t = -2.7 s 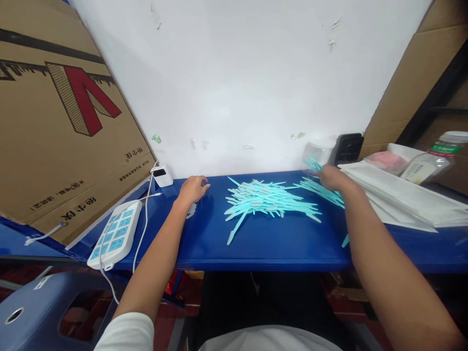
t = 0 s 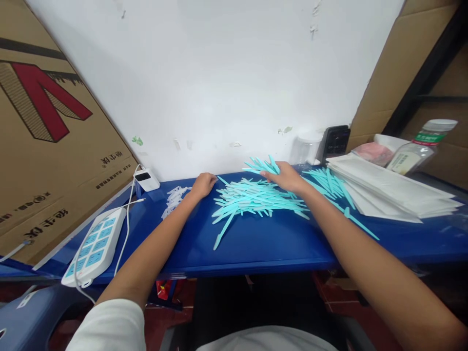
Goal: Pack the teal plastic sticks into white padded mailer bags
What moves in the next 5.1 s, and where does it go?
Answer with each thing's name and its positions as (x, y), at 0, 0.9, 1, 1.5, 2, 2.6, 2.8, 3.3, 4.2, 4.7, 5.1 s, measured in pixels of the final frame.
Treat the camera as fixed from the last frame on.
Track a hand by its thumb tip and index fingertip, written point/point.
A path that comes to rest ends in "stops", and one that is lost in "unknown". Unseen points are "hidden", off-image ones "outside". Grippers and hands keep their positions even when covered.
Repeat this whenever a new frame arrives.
bunch of teal plastic sticks: (265, 167) (253, 178) (254, 178) (266, 172) (267, 167) (273, 162) (276, 160) (273, 154) (262, 164) (264, 167) (262, 170)
teal plastic stick: (224, 181) (224, 181) (224, 181) (224, 181) (222, 182) (231, 177) (242, 178) (251, 173) hidden hidden hidden
teal plastic stick: (224, 230) (224, 230) (224, 230) (224, 230) (224, 230) (224, 230) (224, 230) (224, 230) (224, 230) (233, 216) (233, 208)
left hand: (215, 181)/(217, 181) (231, 191)/(231, 193) (233, 191)/(232, 193) (221, 182)/(226, 179) (214, 182)/(216, 183) (225, 184)/(225, 184) (234, 182)/(232, 183) (245, 180)/(239, 184) (253, 181)/(247, 185) (231, 224)/(226, 224) (237, 218)/(233, 205)
right hand: (261, 172)/(268, 176) (249, 187)/(259, 193) (249, 187)/(258, 193) (259, 180)/(267, 180) (264, 173)/(270, 178) (272, 167)/(276, 174) (274, 165)/(277, 172) (265, 159)/(270, 169) (254, 170)/(258, 177) (260, 171)/(264, 176) (256, 177)/(261, 179)

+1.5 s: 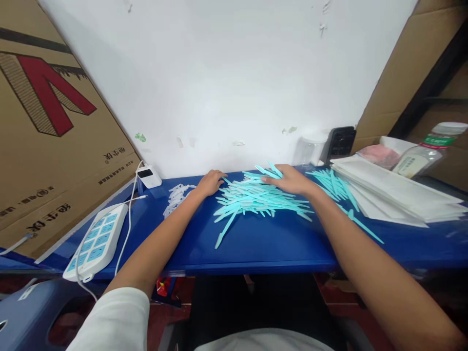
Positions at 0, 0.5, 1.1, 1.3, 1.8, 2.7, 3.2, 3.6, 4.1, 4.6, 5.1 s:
bunch of teal plastic sticks: (269, 173) (270, 167) (276, 162) (279, 160) (277, 155) (266, 164) (268, 167) (265, 170) (262, 172) (267, 170) (263, 172)
teal plastic stick: (227, 181) (224, 182) (234, 176) (245, 178) (255, 173) hidden hidden hidden hidden hidden hidden
teal plastic stick: (225, 229) (225, 229) (225, 229) (225, 229) (225, 229) (225, 229) (235, 216) (235, 207) hidden hidden hidden
small clear plastic cap: hidden hidden hidden hidden hidden hidden hidden hidden hidden (194, 188) (210, 184)
left hand: (223, 182)/(228, 178) (216, 181)/(218, 182) (228, 183)/(227, 184) (237, 181)/(235, 182) (249, 180)/(242, 183) (256, 181)/(250, 185) (233, 223)/(228, 224) (239, 218)/(235, 204) (199, 188)/(194, 189) (199, 194)/(192, 196) (213, 186)/(212, 187)
right hand: (263, 180)/(270, 180) (268, 173)/(273, 178) (275, 167)/(279, 175) (277, 165)/(280, 172) (270, 159)/(274, 170) (258, 170)/(262, 177) (263, 171)/(267, 176) (259, 177)/(264, 179) (260, 177)/(266, 181) (261, 174)/(269, 181) (258, 178)/(265, 185)

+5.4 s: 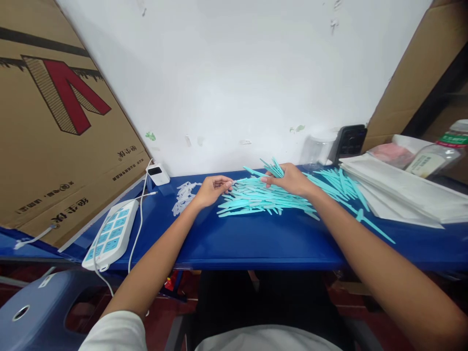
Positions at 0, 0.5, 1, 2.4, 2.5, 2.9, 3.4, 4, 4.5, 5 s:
bunch of teal plastic sticks: (272, 170) (273, 170) (272, 171) (279, 163) (279, 162) (270, 170) (268, 174) (267, 178) stops
small clear plastic cap: hidden hidden hidden (207, 190) (207, 189) (212, 186) (225, 180) (233, 182) stops
left hand: (233, 184)/(233, 184) (232, 183)/(232, 184) (234, 184)/(233, 185) (203, 188)/(199, 188) (208, 187)/(204, 187) (215, 186)/(213, 186) (224, 179)/(223, 177) (232, 182)/(231, 180) (233, 182)/(232, 181) (235, 183)/(235, 181)
right hand: (262, 179)/(269, 186) (263, 179)/(271, 186) (261, 181)/(269, 188) (274, 166)/(272, 172) (274, 167)/(271, 172) (265, 176)/(271, 183) (261, 181)/(274, 190) (259, 187)/(278, 195) (259, 188)/(277, 195) (261, 184)/(274, 189)

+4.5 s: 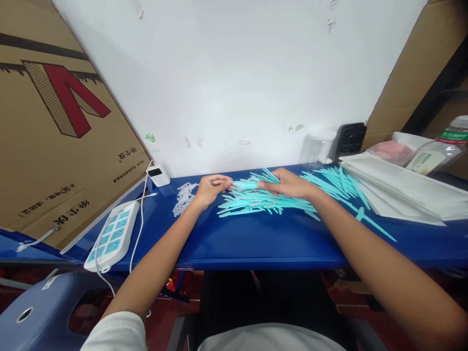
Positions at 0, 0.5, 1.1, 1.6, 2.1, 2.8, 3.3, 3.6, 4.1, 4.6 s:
bunch of teal plastic sticks: (266, 177) (268, 178) (277, 169) (272, 173) (267, 172) (268, 176) (265, 178) (265, 179) (258, 182) (265, 177)
left hand: (233, 182)/(232, 181) (235, 183)/(234, 181) (198, 201)/(194, 195) (220, 185)/(218, 182) (227, 179)/(229, 174) (233, 182)/(232, 178) (236, 187)/(236, 179) (239, 192)/(237, 181) (247, 193)/(242, 180) (239, 187)/(237, 184)
right hand: (258, 187)/(277, 194) (260, 183)/(274, 189) (270, 171)/(277, 173) (263, 178)/(271, 187) (263, 176)/(264, 177) (260, 185)/(268, 191) (258, 188)/(266, 194) (258, 190)/(267, 197) (251, 192)/(261, 200) (256, 184)/(267, 194)

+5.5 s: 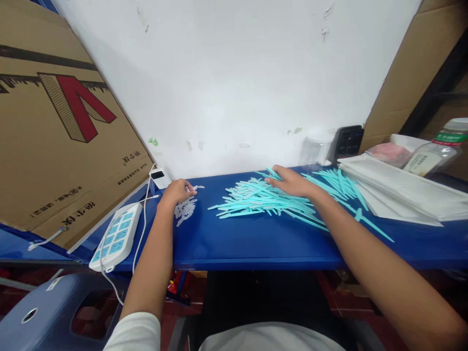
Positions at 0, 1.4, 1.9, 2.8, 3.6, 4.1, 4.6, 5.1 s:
bunch of teal plastic sticks: (271, 175) (263, 184) (263, 183) (261, 184) (267, 178) (274, 169) (273, 172) (268, 177)
left hand: (198, 193)/(193, 193) (235, 188)/(235, 184) (234, 186)/(233, 183) (238, 190)/(236, 187) (233, 183)/(231, 180) (232, 183)/(230, 180) (233, 186)/(231, 183) (240, 186)/(241, 184)
right hand: (265, 180)/(276, 178) (256, 191)/(268, 199) (256, 190)/(269, 199) (256, 193)/(267, 202) (259, 181)/(263, 190) (261, 173)/(266, 179) (259, 180)/(268, 184) (257, 189)/(257, 174)

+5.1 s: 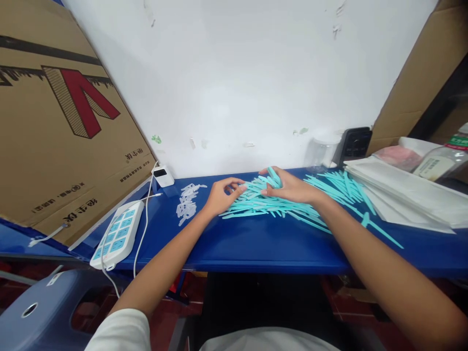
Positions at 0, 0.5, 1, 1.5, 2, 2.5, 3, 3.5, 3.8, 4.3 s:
bunch of teal plastic sticks: (273, 177) (264, 192) (265, 197) (243, 200) (260, 182) (277, 168) (270, 172) (266, 177) (263, 182) (261, 185)
left hand: (244, 187)/(244, 184) (238, 183)/(238, 186) (229, 179)/(228, 185) (228, 179)/(226, 186) (215, 178)/(214, 182) (204, 187)/(206, 184) (211, 188)/(212, 186) (230, 182)/(229, 179) (239, 187)/(238, 183) (246, 193)/(244, 190)
right hand: (262, 190)/(261, 174) (243, 198)/(243, 195) (247, 196)/(248, 198) (241, 209)/(242, 208) (252, 183)/(256, 192) (274, 169)/(274, 177) (268, 175)/(268, 181) (261, 179)/(267, 192) (257, 186)/(264, 197) (253, 190)/(260, 203)

